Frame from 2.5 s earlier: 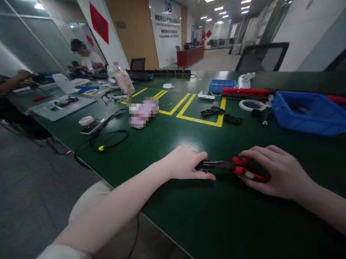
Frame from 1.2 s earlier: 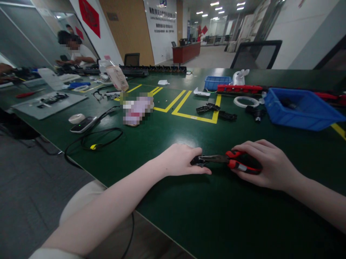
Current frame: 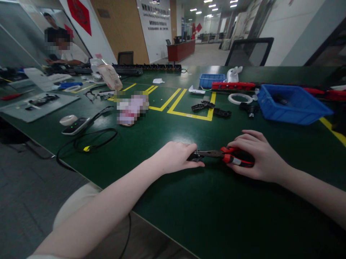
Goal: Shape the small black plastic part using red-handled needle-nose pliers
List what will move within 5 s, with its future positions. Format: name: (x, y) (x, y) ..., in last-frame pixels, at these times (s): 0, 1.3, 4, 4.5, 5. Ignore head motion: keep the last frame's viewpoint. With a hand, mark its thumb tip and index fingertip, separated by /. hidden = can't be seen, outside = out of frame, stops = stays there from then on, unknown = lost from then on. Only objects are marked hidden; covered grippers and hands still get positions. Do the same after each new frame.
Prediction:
red-handled needle-nose pliers: (226, 155) (226, 147) hidden hidden (220, 143)
left hand: (204, 166)/(190, 156) (200, 167)/(201, 156) unknown
right hand: (230, 163)/(227, 150) (230, 155)/(231, 139) unknown

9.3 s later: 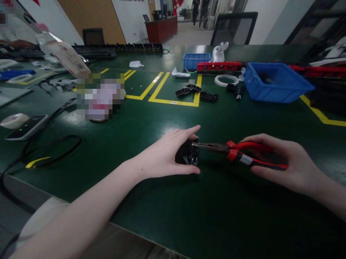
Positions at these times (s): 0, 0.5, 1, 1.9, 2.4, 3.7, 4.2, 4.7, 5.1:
red-handled needle-nose pliers: (235, 152) (234, 150) (242, 141) (250, 177) (245, 166) (251, 152) (263, 154) (271, 164) (264, 165)
small black plastic part: (188, 153) (188, 153) (186, 151) (231, 116) (239, 109) stops
small black plastic part: (209, 96) (209, 96) (209, 96) (209, 96) (211, 98) (200, 140) (207, 148) (208, 154) (209, 157)
left hand: (200, 172)/(202, 127) (200, 174)/(203, 129) (197, 169)/(198, 141) (239, 129)/(233, 116) (221, 106)/(219, 91) (210, 150)/(209, 137) (218, 160)/(215, 146) (223, 168)/(220, 157) (223, 173)/(223, 158)
right hand: (243, 164)/(240, 145) (243, 162)/(241, 140) (249, 156)/(250, 132) (267, 194)/(266, 160) (260, 183)/(260, 151) (249, 165)/(255, 140) (265, 163)/(264, 148) (266, 176)/(270, 155) (262, 177)/(265, 159)

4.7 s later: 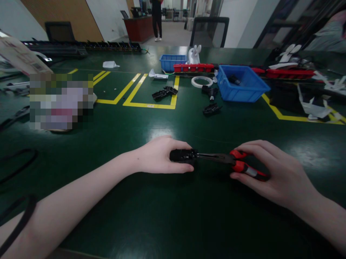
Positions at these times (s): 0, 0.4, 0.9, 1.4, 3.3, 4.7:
red-handled needle-nose pliers: (236, 160) (231, 162) (230, 163) (230, 164) (197, 142) (183, 127)
small black plastic part: (183, 156) (184, 160) (186, 161) (187, 160) (157, 154) (158, 142)

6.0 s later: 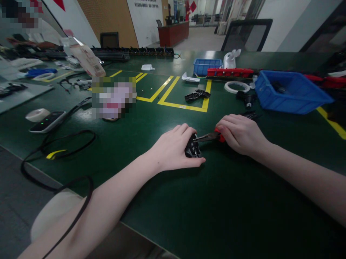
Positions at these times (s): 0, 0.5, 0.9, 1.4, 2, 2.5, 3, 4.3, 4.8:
red-handled needle-nose pliers: (218, 135) (219, 138) (219, 137) (219, 137) (218, 138) (218, 137) (218, 138) (244, 136) (246, 144)
left hand: (206, 161)/(196, 136) (210, 160)/(196, 140) (208, 162)/(199, 134) (211, 156)/(197, 138) (211, 158)/(198, 140) (209, 162)/(200, 135) (211, 160)/(196, 140) (195, 155)/(197, 142) (204, 155)/(207, 141)
right hand: (218, 128)/(218, 134) (209, 145)/(219, 137) (212, 141)/(220, 139) (212, 141)/(221, 139) (212, 142)/(219, 139) (212, 142)/(219, 139) (212, 143)/(219, 139) (249, 152)/(250, 125) (256, 159)/(255, 137)

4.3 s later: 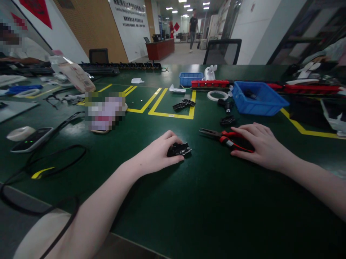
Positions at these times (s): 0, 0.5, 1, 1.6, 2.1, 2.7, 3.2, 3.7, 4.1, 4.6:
red-handled needle-nose pliers: (226, 138) (228, 145) (231, 146) (237, 152) (236, 154) (238, 154) (237, 155) (236, 156) (238, 157) (235, 157)
small black plastic part: (180, 150) (188, 152) (199, 152) (200, 151) (199, 151) (199, 151) (199, 151) (198, 152) stops
left hand: (184, 159)/(186, 147) (192, 158)/(195, 146) (205, 160)/(201, 149) (210, 161)/(202, 149) (209, 160)/(202, 147) (210, 159)/(202, 147) (210, 160)/(203, 147) (209, 161)/(202, 151) stops
right hand: (231, 152)/(230, 128) (237, 157)/(235, 138) (235, 158)/(240, 140) (242, 163)/(242, 142) (242, 165)/(239, 146) (243, 164)/(242, 144) (242, 165)/(240, 147) (242, 167)/(239, 150) (245, 168)/(240, 149) (242, 168)/(239, 149)

